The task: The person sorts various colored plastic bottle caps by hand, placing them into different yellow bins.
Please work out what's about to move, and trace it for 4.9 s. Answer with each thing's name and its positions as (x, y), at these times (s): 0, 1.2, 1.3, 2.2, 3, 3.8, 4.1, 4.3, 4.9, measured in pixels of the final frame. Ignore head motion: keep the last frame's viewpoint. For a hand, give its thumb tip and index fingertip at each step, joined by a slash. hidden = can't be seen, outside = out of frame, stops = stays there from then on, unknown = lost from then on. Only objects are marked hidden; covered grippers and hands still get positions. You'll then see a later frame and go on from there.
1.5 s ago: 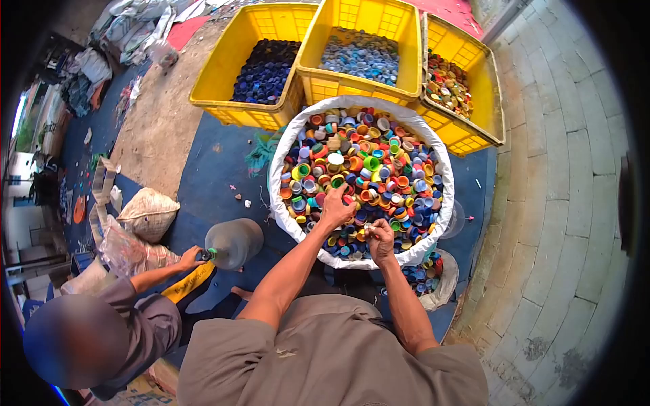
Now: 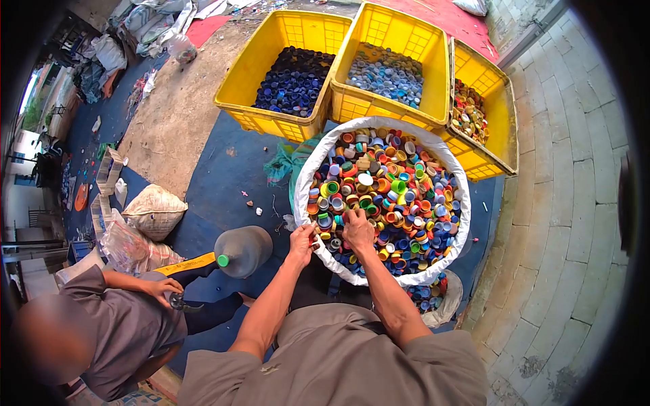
handful of red bottle caps: (311, 242) hidden hidden (324, 215) (336, 223) (343, 225) stops
handful of red bottle caps: hidden (344, 203) (346, 205) (350, 216) (354, 220) (357, 220) (355, 221) (358, 223) (363, 224)
left hand: (313, 223)/(314, 227) (313, 216)/(311, 208) (312, 214)/(313, 209) (333, 209)/(330, 209) (352, 224)/(348, 211) stops
right hand: (348, 223)/(350, 216) (339, 202)/(344, 195) (346, 201)/(348, 197) (353, 214)/(349, 209) (357, 220)/(352, 216) (355, 224)/(355, 215) (353, 226)/(356, 214) (353, 225)/(356, 214) (357, 222)/(357, 217)

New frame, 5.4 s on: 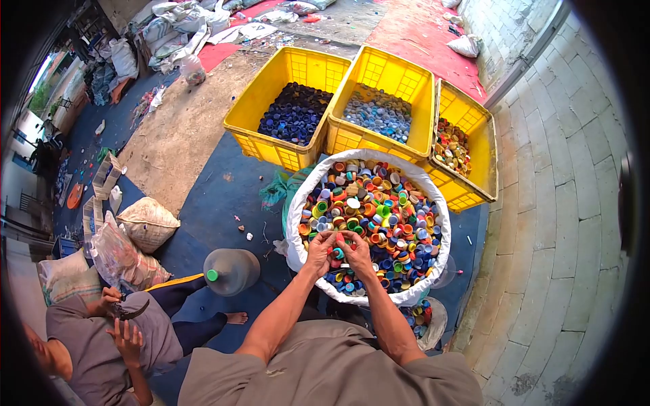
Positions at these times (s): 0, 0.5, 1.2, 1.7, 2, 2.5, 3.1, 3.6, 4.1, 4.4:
handful of red bottle caps: (327, 247) (333, 248) (377, 245) hidden hidden hidden hidden hidden hidden hidden
handful of red bottle caps: (347, 243) (361, 247) (402, 259) hidden hidden hidden hidden hidden hidden hidden
handful of orange and brown caps: hidden hidden hidden hidden hidden (363, 249) (356, 249) (354, 252) (373, 244) (374, 241)
handful of red and orange caps: hidden hidden hidden hidden hidden hidden hidden hidden (312, 242) (310, 265)
left hand: (333, 234)/(334, 234) (335, 241)/(338, 234) (378, 235)/(384, 235) (409, 172)/(414, 178) (338, 230)/(341, 232) (305, 242)/(296, 227) (301, 228)/(305, 215) (302, 227)/(306, 222) (310, 237)/(311, 236) (310, 254)/(312, 257)
right hand: (339, 241)/(341, 235) (368, 241)/(360, 232) (404, 258)/(405, 248) (471, 218)/(467, 210) (413, 246)/(414, 239) (361, 253)/(364, 245) (353, 254)/(355, 244) (350, 257)/(352, 248) (370, 247)/(376, 237) (372, 242)/(379, 230)

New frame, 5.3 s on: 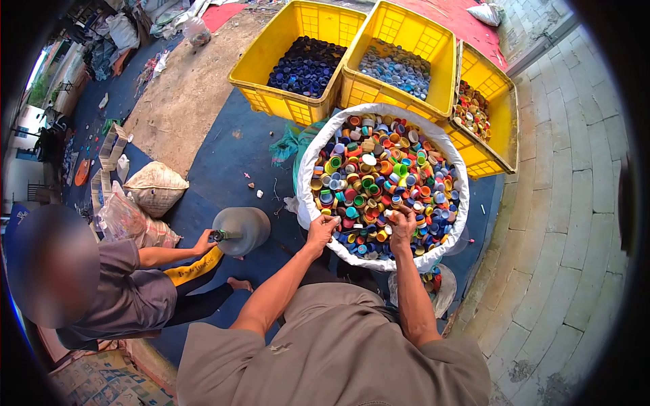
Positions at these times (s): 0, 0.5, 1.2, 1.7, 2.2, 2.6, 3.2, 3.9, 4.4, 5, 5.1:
handful of orange and brown caps: (393, 216) (390, 229) (384, 232) (375, 205) (388, 205) (388, 230) hidden hidden hidden hidden hidden
handful of red and orange caps: (331, 222) (327, 202) (348, 193) (322, 197) (327, 212) (355, 217) hidden hidden hidden hidden hidden
left hand: (339, 218)/(336, 222) (337, 207)/(330, 201) (353, 196)/(349, 187) (320, 189)/(325, 187) (328, 204)/(334, 203) (357, 207)/(360, 206) (444, 118)/(449, 129) (322, 223)/(321, 223) (318, 222)/(317, 222) (303, 200)/(301, 200) (303, 192)/(301, 191)
right hand: (398, 211)/(399, 206) (397, 218)/(390, 217) (398, 221)/(389, 219) (373, 201)/(377, 202) (385, 201)/(389, 200) (393, 219)/(391, 214) (500, 173)/(495, 165) (382, 187)/(392, 180) (373, 182)/(387, 178) (381, 176)/(382, 176) (383, 181)/(379, 175)

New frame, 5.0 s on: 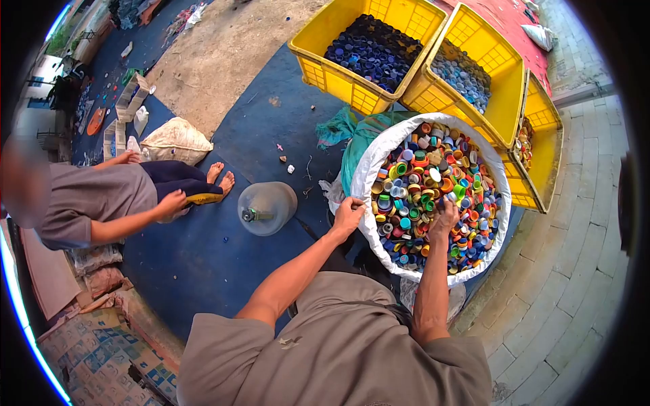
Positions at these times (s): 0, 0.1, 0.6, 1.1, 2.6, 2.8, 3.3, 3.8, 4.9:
handful of dark blue caps: (443, 206) (442, 207) (429, 226) (423, 243) hidden hidden (424, 220) (421, 239) (422, 188)
handful of dark blue caps: hidden hidden hidden (422, 134) (355, 232) (359, 227) (405, 213) (411, 236) (389, 168)
left hand: (365, 206)/(362, 204) (368, 197)/(364, 194) (408, 160)/(408, 149) (418, 144)/(421, 143) (363, 217)/(361, 220) (365, 216)/(363, 219) (410, 206)/(408, 211) (418, 226)/(421, 235) (385, 145)/(397, 154)
right hand: (447, 199)/(446, 196) (449, 204)/(445, 197) (437, 224)/(436, 218) (428, 241)/(427, 236) (384, 183)/(385, 180) (387, 186)/(394, 181) (416, 217)/(423, 214) (409, 246)/(425, 229) (428, 187)/(424, 183)

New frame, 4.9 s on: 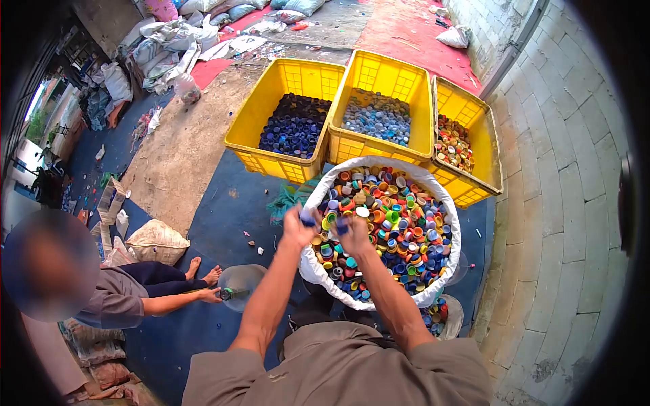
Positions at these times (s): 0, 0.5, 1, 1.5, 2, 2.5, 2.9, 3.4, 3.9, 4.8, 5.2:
handful of blue bottle caps: hidden hidden hidden hidden hidden (378, 257) (374, 276) (370, 272) (361, 274) hidden hidden
handful of blue bottle caps: hidden hidden (386, 276) (401, 276) (412, 288) (413, 269) (409, 262) (409, 254) (409, 246) (423, 267) (421, 278)
left hand: (298, 202)/(311, 205) (304, 213)/(304, 214) (334, 262)/(328, 249) (385, 245)/(383, 233) (394, 237)/(395, 227) (383, 257)/(382, 253) (376, 267)/(375, 267) (375, 261)/(373, 267) (369, 266)/(365, 269) (390, 264)/(379, 254) (391, 258)/(378, 253)
right hand: (346, 222)/(343, 220) (368, 218)/(361, 208) (388, 275)/(386, 268) (403, 273)/(402, 266) (412, 285)/(410, 279) (409, 268)/(410, 264) (405, 261)/(409, 256) (403, 260)/(408, 252) (404, 244)/(413, 241) (429, 266)/(423, 258) (418, 272)/(416, 273)

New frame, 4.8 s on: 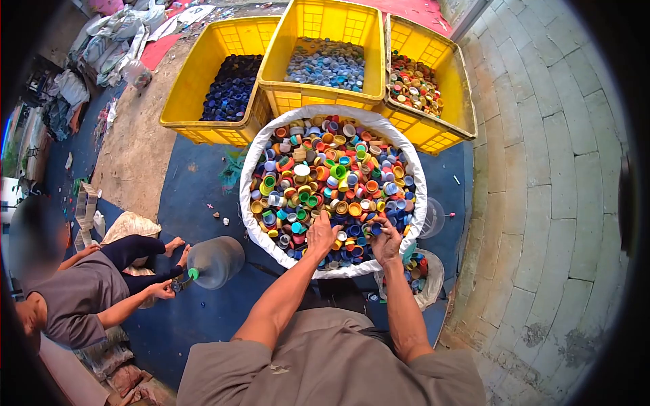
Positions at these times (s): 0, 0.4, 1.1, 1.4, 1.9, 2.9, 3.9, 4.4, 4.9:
handful of blue bottle caps: hidden hidden (298, 256) (295, 258) (290, 258) (238, 214) hidden hidden hidden
handful of blue bottle caps: (377, 229) (378, 242) (365, 237) (359, 235) (348, 231) (259, 210) hidden hidden hidden
left hand: (340, 227)/(325, 217) (340, 221)/(325, 216) (299, 239)/(303, 244) (297, 244)/(301, 248) (289, 241)/(294, 245) (232, 201)/(239, 202) (263, 215)/(265, 214) (274, 225)/(263, 216) (308, 211)/(298, 194)
right hand: (385, 228)/(377, 218) (373, 235)/(372, 236) (359, 240)/(351, 226) (358, 240)/(350, 230) (342, 235)/(346, 221) (259, 204)/(259, 198) (311, 227)/(313, 213) (334, 244)/(335, 231) (340, 243)/(342, 230)

